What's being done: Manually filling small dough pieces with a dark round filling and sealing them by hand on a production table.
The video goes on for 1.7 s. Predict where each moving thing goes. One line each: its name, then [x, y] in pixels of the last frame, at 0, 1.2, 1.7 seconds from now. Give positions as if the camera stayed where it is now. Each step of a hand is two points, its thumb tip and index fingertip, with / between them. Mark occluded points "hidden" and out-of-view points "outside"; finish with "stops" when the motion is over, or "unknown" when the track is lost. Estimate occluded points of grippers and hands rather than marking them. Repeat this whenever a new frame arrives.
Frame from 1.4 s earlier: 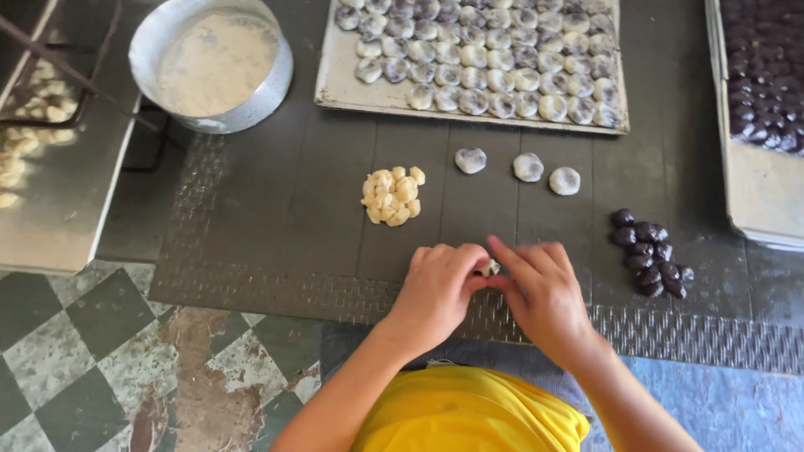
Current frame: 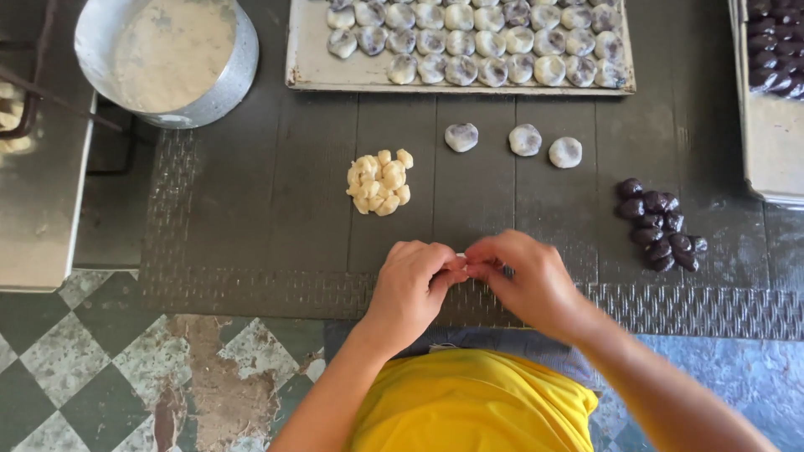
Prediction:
filled dough ball, white and purple: [462, 260] [492, 177] [492, 177]
small pale dough piece: hidden [458, 248] [481, 264]
left hand: [466, 273]/[456, 271] [460, 260]/[461, 238] [487, 301]/[483, 245]
right hand: [472, 267]/[470, 255] [464, 257]/[468, 238] [486, 285]/[481, 245]

